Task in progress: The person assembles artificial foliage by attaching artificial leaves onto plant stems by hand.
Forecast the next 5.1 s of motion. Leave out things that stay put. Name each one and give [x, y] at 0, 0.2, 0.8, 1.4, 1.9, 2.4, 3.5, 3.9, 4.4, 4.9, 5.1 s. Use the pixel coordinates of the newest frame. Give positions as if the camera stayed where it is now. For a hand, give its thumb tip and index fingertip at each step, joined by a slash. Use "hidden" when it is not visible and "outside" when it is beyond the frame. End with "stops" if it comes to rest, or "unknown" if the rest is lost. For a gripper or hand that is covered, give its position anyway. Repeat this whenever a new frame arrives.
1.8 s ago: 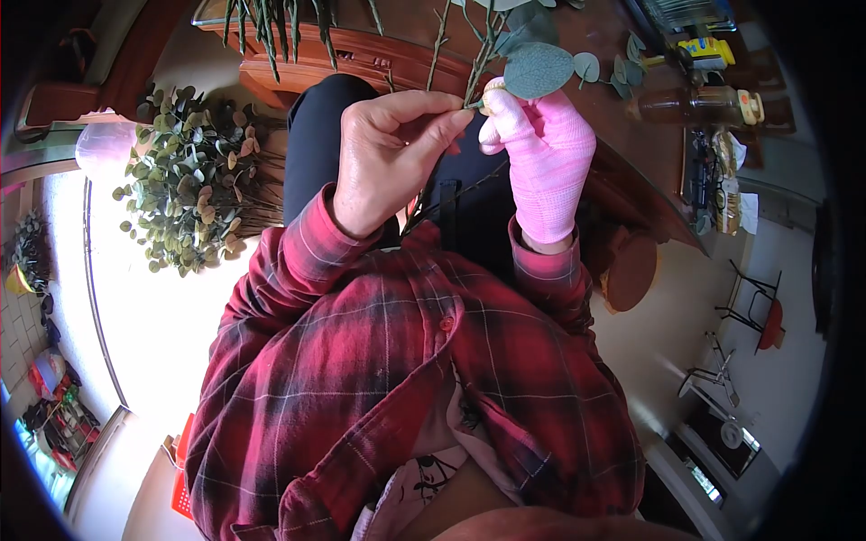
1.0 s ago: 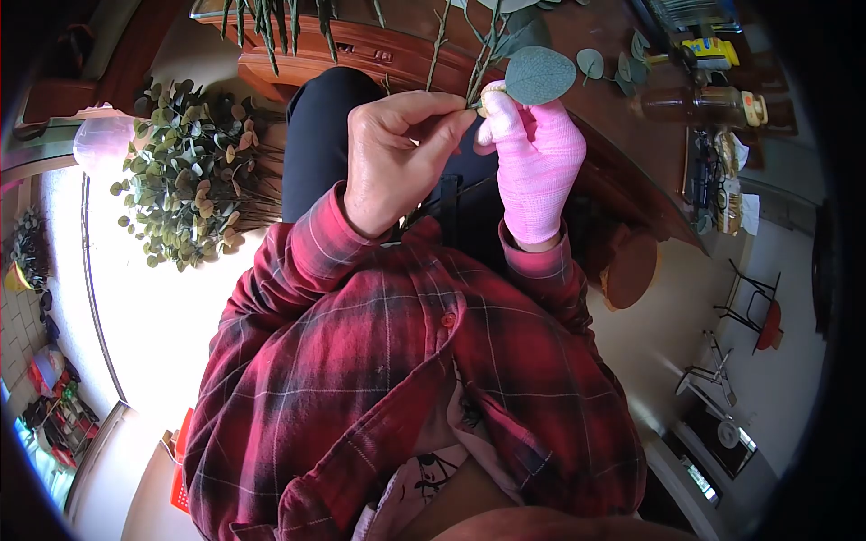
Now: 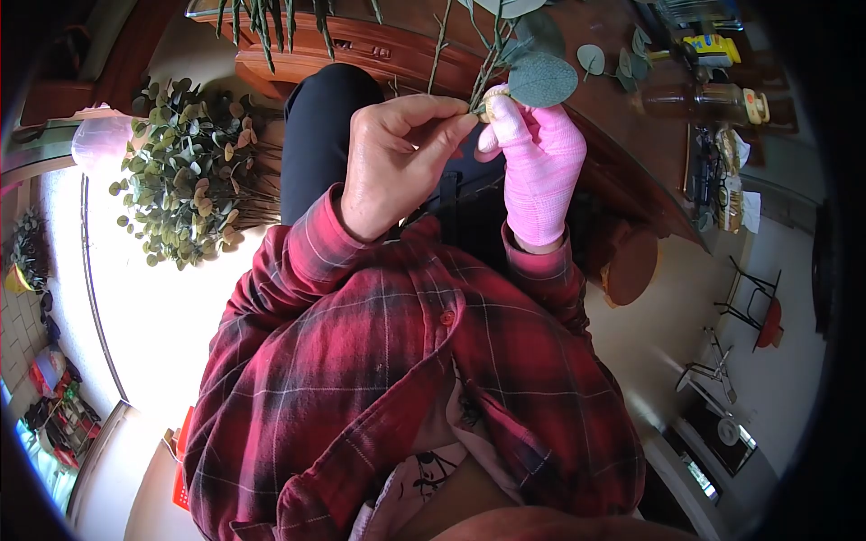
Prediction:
branching artificial eucalyptus stem: [475, 95] [474, 93] [474, 96] [479, 94] [471, 91] [474, 95] [429, 84] [419, 81] stops
round green artificial leaf: [543, 80] [543, 82] [542, 90] [547, 92] [525, 64] [543, 71] [491, 44] [474, 58] [467, 57] stops
left hand: [466, 125]/[465, 119] [464, 125]/[463, 119] [465, 128]/[463, 120] [468, 125]/[474, 119] [459, 120]/[466, 116] [433, 122]/[414, 92] [430, 98]/[431, 96] [416, 94]/[417, 92] stops
right hand: [498, 100]/[492, 91] [500, 104]/[491, 93] [493, 108]/[492, 99] [499, 109]/[495, 99] [484, 101]/[487, 94] [489, 98]/[489, 92] [464, 68]/[450, 63] [444, 71]/[439, 71] [441, 70]/[432, 71] stops

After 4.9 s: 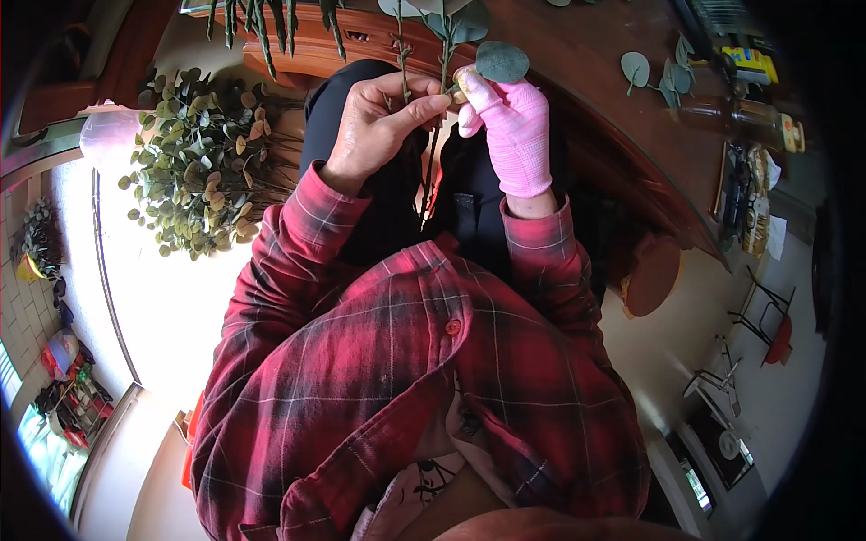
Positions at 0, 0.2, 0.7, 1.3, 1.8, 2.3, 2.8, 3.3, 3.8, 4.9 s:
right hand: [467, 77]/[460, 77] [465, 77]/[457, 76] [460, 82]/[455, 81] [461, 80]/[455, 82] [456, 83]/[452, 81] [453, 86]/[451, 83] [454, 86]/[451, 84] stops

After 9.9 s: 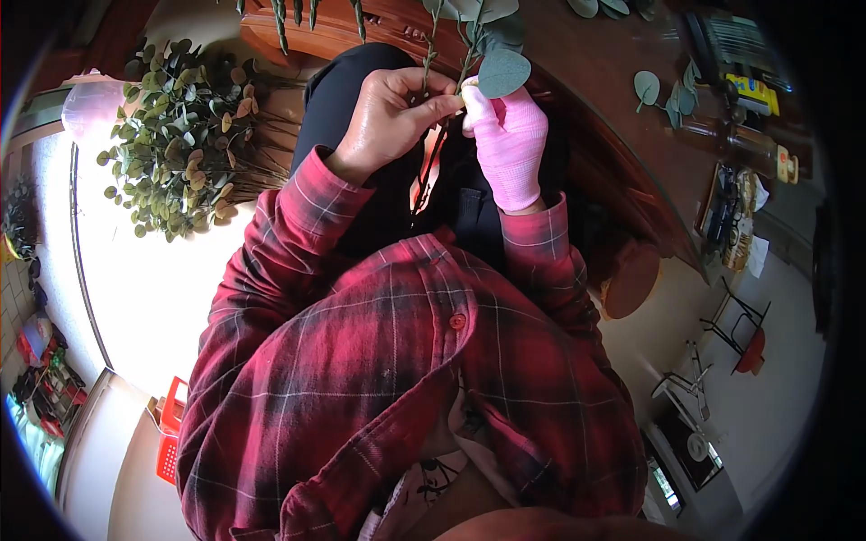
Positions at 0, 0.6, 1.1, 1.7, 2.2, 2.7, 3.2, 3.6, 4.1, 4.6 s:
branching artificial eucalyptus stem: [459, 85] [462, 87] [459, 88] [461, 85] [495, 110] [512, 129] [572, 179] [621, 159] [642, 146] [638, 140]
round green artificial leaf: [503, 73] [514, 67] [507, 67] [512, 64] [563, 101] [583, 129] [631, 237] [671, 183] [682, 157] [678, 156]
left hand: [459, 100]/[461, 95] [463, 104]/[463, 99] [462, 102]/[462, 97] [463, 103]/[462, 101] [490, 134]/[488, 127] [505, 179]/[500, 156] [542, 234]/[546, 218] [600, 197]/[593, 194] [632, 173]/[626, 162] [622, 164]/[621, 159]
right hand: [470, 93]/[469, 82] [477, 86]/[476, 82] [472, 88]/[470, 82] [490, 90]/[486, 86] [545, 140]/[540, 125] [556, 172]/[553, 161] [576, 269]/[611, 221] [635, 196]/[635, 182] [651, 173]/[650, 153] [641, 166]/[644, 149]

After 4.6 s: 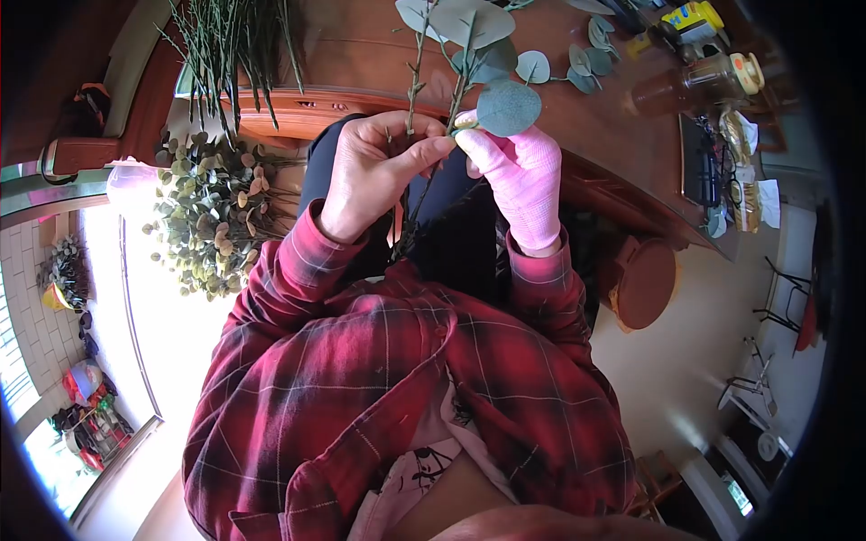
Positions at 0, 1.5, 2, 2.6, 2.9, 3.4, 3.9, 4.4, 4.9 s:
branching artificial eucalyptus stem: [452, 116] [367, 131] [366, 138] [366, 132] [359, 127] [360, 125] [318, 122] [279, 124] [266, 121]
round green artificial leaf: [509, 107] [417, 100] [412, 109] [409, 87] [404, 72] [392, 77] [343, 64] [260, 2] [222, 12]
left hand: [443, 144]/[445, 141] [367, 157]/[368, 155] [366, 161]/[367, 159] [352, 155]/[363, 143] [344, 148]/[327, 111] [373, 164]/[361, 149] [333, 151]/[329, 145] [299, 159]/[297, 155] [274, 158]/[280, 153]
right hand: [466, 137]/[464, 120] [400, 149]/[399, 137] [376, 143]/[378, 134] [375, 124]/[380, 122] [373, 110]/[375, 110] [362, 115]/[366, 113] [342, 356]/[348, 334] [376, 267]/[393, 258] [411, 27]/[410, 17]

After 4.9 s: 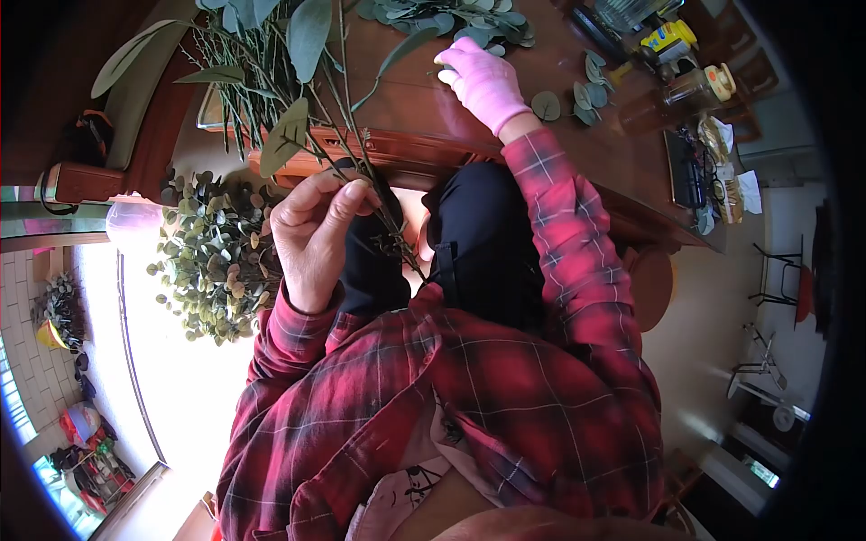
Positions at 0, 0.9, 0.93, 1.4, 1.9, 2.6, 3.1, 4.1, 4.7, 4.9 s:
branching artificial eucalyptus stem: [349, 151] [377, 152] [377, 150] [380, 157] [381, 161] [382, 172] [377, 176] [373, 180] stops
round green artificial leaf: [309, 35] [350, 47] [352, 47] hidden hidden hidden hidden hidden hidden hidden
round green artificial leaf: [448, 65] [488, 172] [489, 172] [492, 154] [499, 133] [484, 135] [441, 108] [421, 118] stops
left hand: [358, 188]/[362, 184] [377, 172]/[386, 176] [378, 171]/[387, 175] [378, 161]/[388, 178] [376, 153]/[387, 170] [379, 176]/[396, 176] [382, 184]/[396, 194] stops
right hand: [445, 71]/[443, 61] [496, 148]/[485, 127] [499, 149]/[489, 128] [496, 153]/[493, 141] [486, 149]/[479, 137] [455, 155]/[449, 142] [425, 133]/[411, 123] [402, 152]/[391, 146] [399, 156]/[389, 158] [397, 162]/[388, 163]

